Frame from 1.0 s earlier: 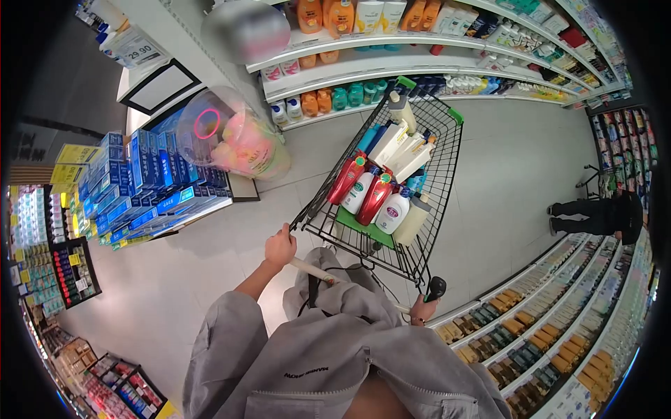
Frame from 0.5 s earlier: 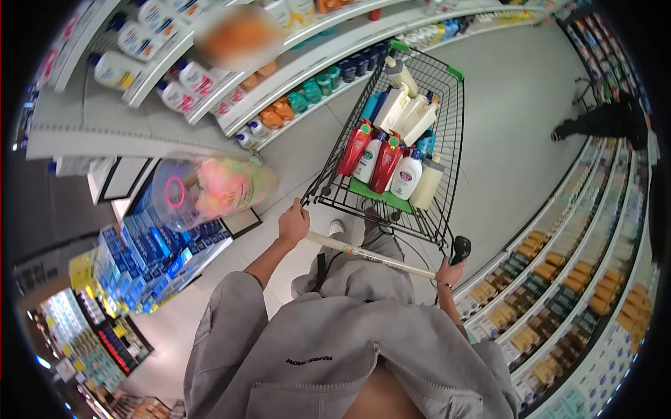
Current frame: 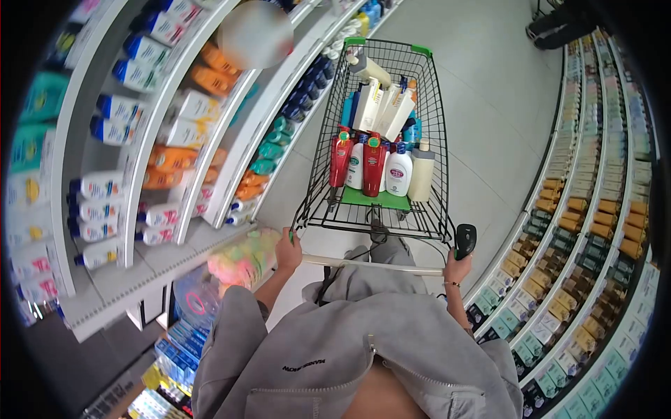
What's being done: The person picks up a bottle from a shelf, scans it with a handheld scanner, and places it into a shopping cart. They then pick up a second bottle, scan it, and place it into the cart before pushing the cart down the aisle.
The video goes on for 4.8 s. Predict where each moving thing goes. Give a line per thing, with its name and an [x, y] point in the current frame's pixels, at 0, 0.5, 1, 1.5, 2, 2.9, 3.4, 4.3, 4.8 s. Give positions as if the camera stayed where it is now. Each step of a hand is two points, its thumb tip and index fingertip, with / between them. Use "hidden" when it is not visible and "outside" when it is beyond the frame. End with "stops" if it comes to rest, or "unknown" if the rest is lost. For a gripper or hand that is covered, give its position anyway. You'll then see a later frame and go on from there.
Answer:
black wire shopping cart with green trim: [381, 150] [403, 88] [420, 40] [432, 6] outside outside outside outside outside
black handheld barcode scanner: [464, 240] [477, 176] [488, 118] [493, 76] [491, 50] [517, 31] [508, 13] outside outside
left hand: [295, 234]/[293, 232] [307, 152]/[305, 154] [328, 73]/[324, 75] [351, 23]/[350, 25] outside/[357, 1] outside outside outside outside
right hand: [453, 249]/[464, 247] [469, 186]/[480, 183] [479, 122]/[489, 127] [484, 77]/[493, 84] [483, 48]/[491, 56] [514, 32]/[519, 36] [505, 13]/[510, 16] outside outside

